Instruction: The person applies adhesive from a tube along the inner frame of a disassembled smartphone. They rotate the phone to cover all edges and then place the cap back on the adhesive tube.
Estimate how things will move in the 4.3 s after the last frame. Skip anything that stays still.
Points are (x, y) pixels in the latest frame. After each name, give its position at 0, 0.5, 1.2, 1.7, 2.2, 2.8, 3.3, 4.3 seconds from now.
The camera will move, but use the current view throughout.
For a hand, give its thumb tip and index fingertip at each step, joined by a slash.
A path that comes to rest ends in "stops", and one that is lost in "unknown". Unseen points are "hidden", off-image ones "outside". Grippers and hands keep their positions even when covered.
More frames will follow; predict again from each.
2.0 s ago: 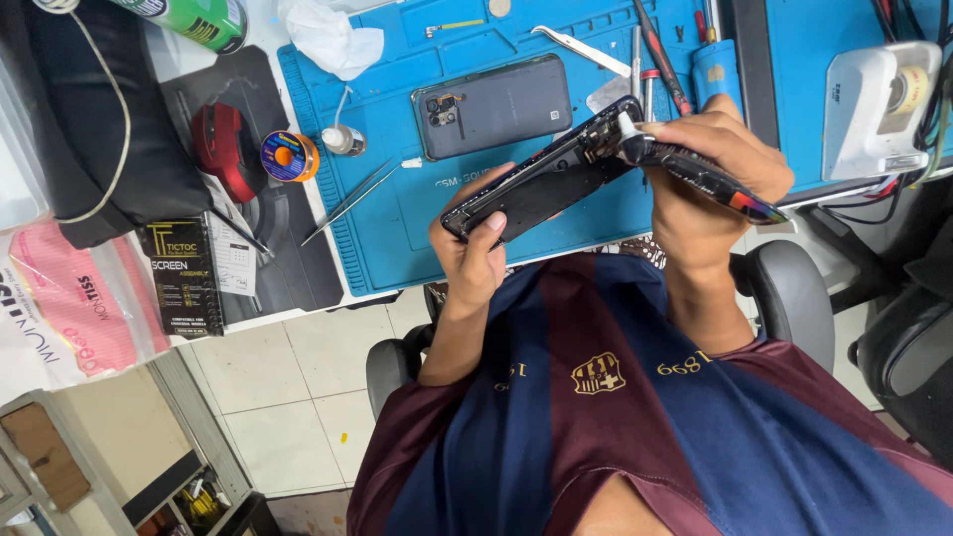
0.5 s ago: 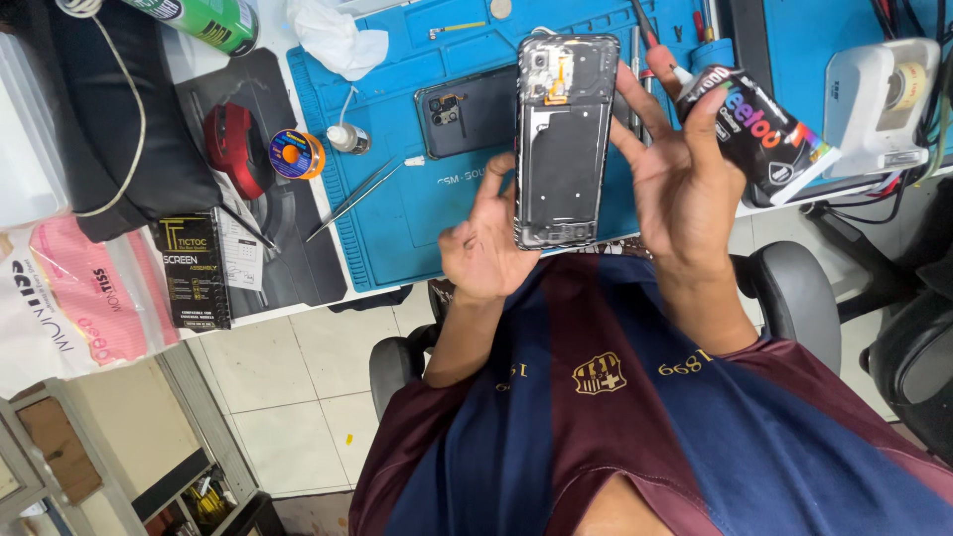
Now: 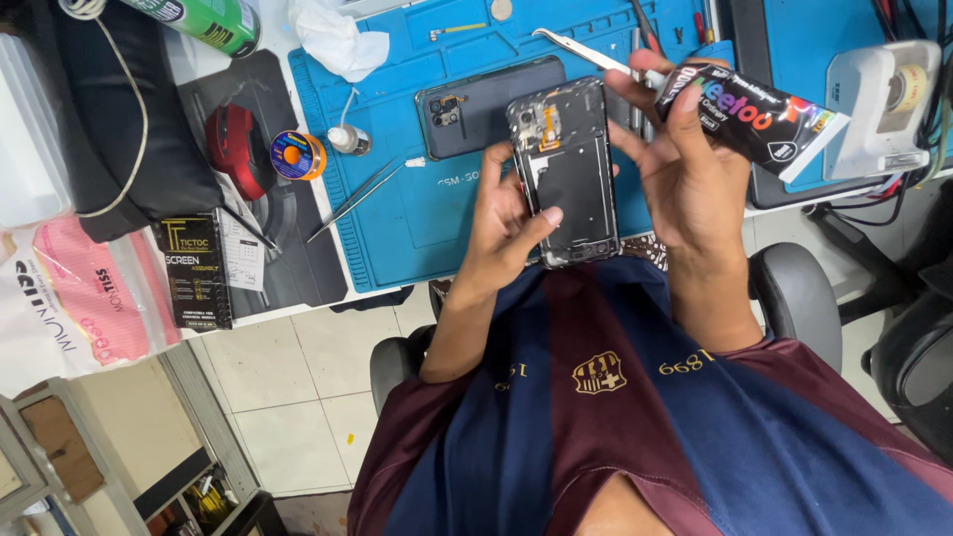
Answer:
disassembled black smartphone frame: (564, 173) (575, 171) (523, 116) (515, 93) (512, 79) stops
black adhesive tube: (752, 119) (624, 203) (547, 97) (522, 58) (525, 77) (527, 75) (530, 75) (536, 72)
left hand: (557, 210)/(531, 138) (571, 200)/(545, 137) (519, 130)/(487, 67) (509, 89)/(465, 27) (514, 93)/(475, 31) stops
right hand: (695, 100)/(672, 72) (587, 177)/(593, 148) (509, 97)/(503, 58) (493, 62)/(475, 27) (508, 70)/(483, 35) (507, 77)/(484, 39) (512, 76)/(486, 39) (517, 73)/(494, 31)

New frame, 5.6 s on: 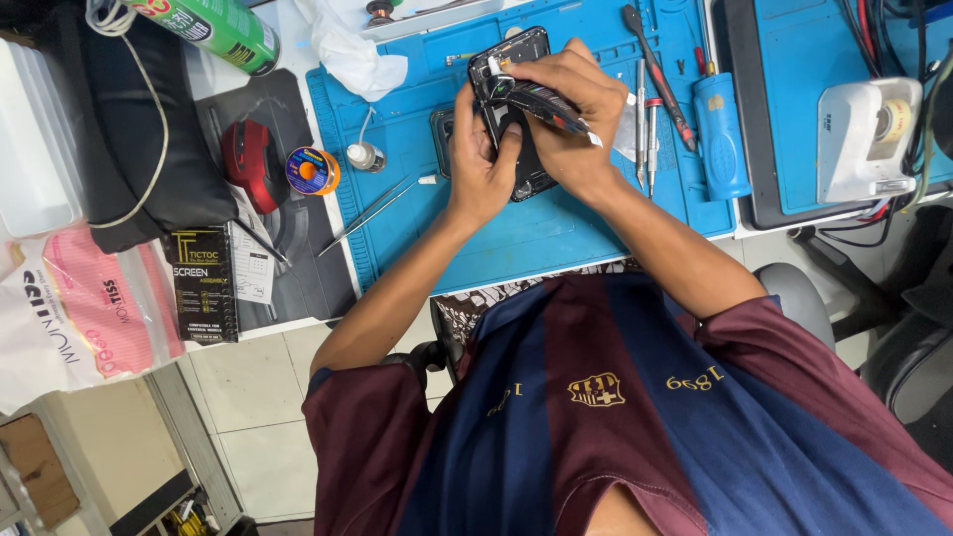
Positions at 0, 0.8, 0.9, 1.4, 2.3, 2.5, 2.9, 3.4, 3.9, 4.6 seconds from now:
black adhesive tube: (545, 106) (546, 105) (547, 105) (545, 105) (548, 105) (556, 101) (558, 99) (557, 99) (554, 101) (562, 96)
right hand: (521, 100)/(511, 67) (521, 97)/(512, 65) (521, 99)/(513, 66) (520, 97)/(511, 65) (523, 94)/(518, 64) (529, 90)/(526, 61) (529, 88)/(527, 60) (526, 87)/(527, 60) (526, 89)/(524, 62) (528, 85)/(532, 59)

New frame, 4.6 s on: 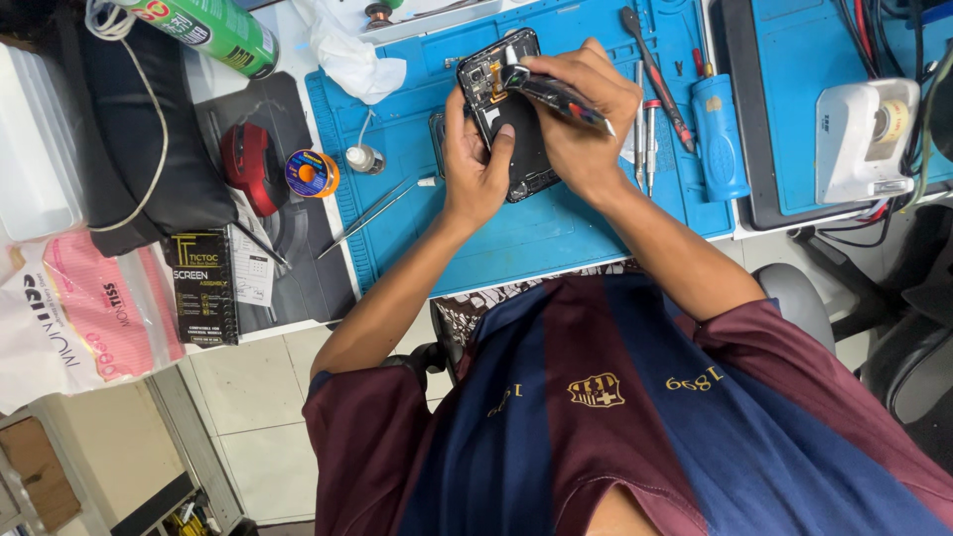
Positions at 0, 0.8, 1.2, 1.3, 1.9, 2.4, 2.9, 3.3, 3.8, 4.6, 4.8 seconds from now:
right hand: (524, 86)/(528, 60) (521, 83)/(528, 56) (523, 82)/(529, 56) (525, 78)/(533, 53) (523, 81)/(532, 55) (529, 76)/(538, 52) stops

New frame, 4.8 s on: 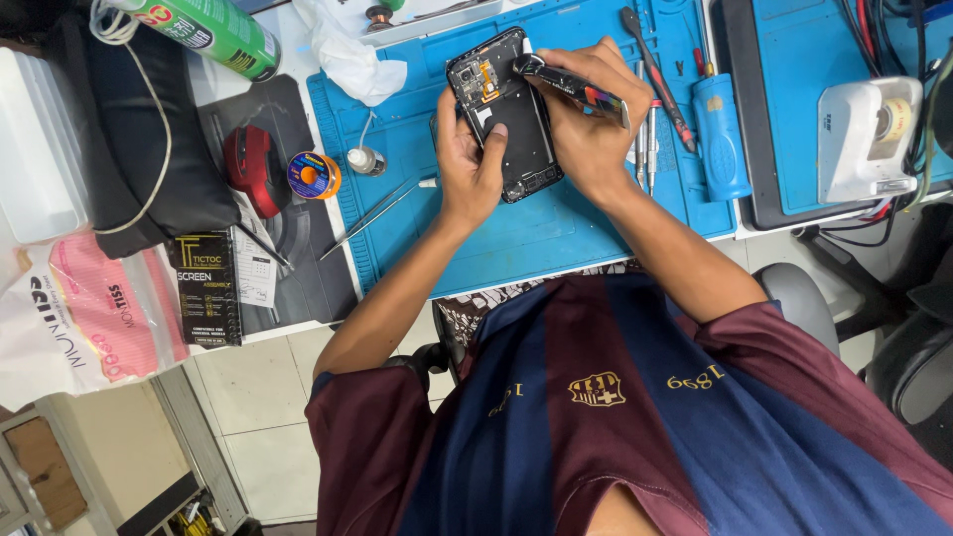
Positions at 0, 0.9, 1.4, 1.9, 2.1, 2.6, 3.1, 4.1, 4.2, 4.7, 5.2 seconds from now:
disassembled black smartphone frame: (505, 115) (507, 116) (505, 117) (503, 116) (501, 117) (528, 175) (529, 217) (541, 228) stops
black adhesive tube: (572, 88) (567, 96) (564, 93) (582, 83) (671, 46) (738, 59) (730, 66) (644, 64) (647, 66) (634, 69) (632, 69)
small white tube cap: (427, 183) (427, 183) (427, 183) (427, 183) (427, 183) (427, 183) hidden hidden (436, 193) (486, 156) (543, 133)
left hand: (502, 126)/(464, 74) (503, 128)/(467, 75) (502, 127)/(464, 74) (500, 126)/(459, 73) (499, 130)/(456, 71) (531, 183)/(522, 101) (559, 183)/(567, 157) (453, 198)/(443, 171) (443, 202)/(435, 175) (490, 165)/(483, 149) (552, 138)/(547, 106)
right hand: (529, 76)/(543, 52) (518, 81)/(530, 58) (529, 79)/(535, 54) (535, 68)/(551, 47) (603, 32)/(619, 25) (689, 45)/(675, 48) (670, 52)/(663, 68) (634, 75)/(611, 68) (642, 75)/(614, 69) (621, 87)/(596, 83) (622, 88)/(594, 82)

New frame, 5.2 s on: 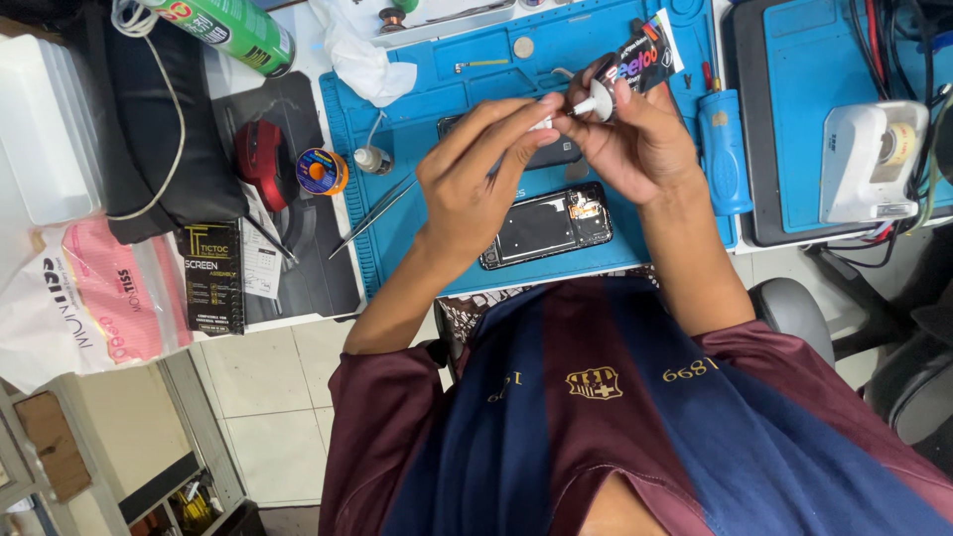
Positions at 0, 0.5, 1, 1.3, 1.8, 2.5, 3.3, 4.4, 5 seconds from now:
black adhesive tube: (634, 67) (632, 67) (633, 72) (634, 71) (633, 72) (650, 74) (652, 103) (592, 58) hidden
small white tube cap: (543, 124) (546, 123) (547, 124) (547, 126) (548, 129) (544, 128) (547, 136) (513, 56) hidden
left hand: (552, 129)/(547, 96) (552, 129)/(551, 93) (553, 128)/(552, 93) (549, 132)/(548, 98) (550, 133)/(549, 100) (547, 133)/(547, 99) (556, 135)/(547, 105) (515, 65)/(510, 66) (517, 152)/(474, 100)
right hand: (624, 85)/(596, 79) (623, 88)/(598, 79) (613, 95)/(595, 82) (625, 93)/(599, 88) (624, 94)/(598, 86) (614, 96)/(599, 82) (584, 139)/(582, 107) (598, 54)/(619, 22) unknown

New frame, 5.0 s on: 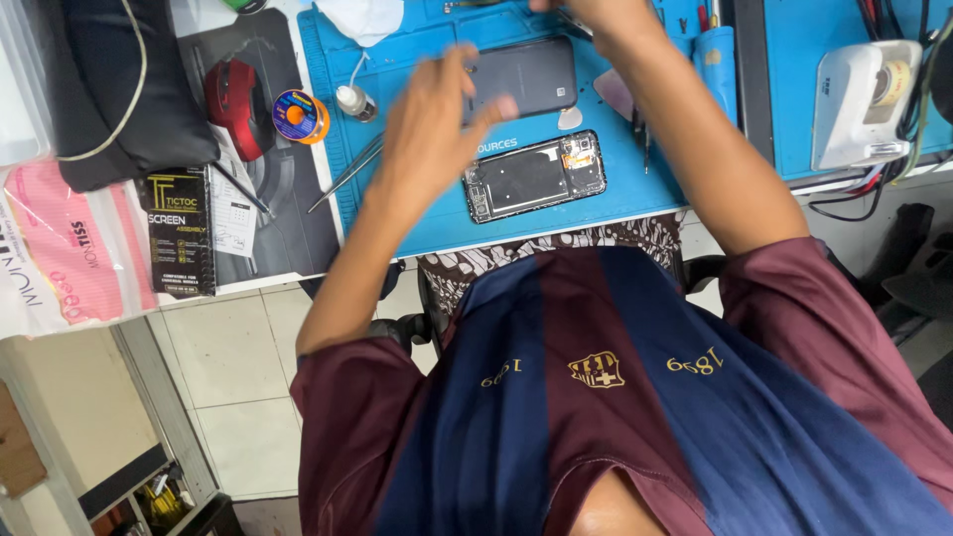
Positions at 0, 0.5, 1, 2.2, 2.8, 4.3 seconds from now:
disassembled black smartphone frame: (535, 176) (535, 176) (537, 173) (570, 171) (559, 166) (558, 139)
left hand: (512, 111)/(467, 51) (526, 193)/(506, 106) (524, 201)/(513, 151) (519, 242)/(580, 207) (515, 236)/(568, 203) (508, 216)/(566, 167)

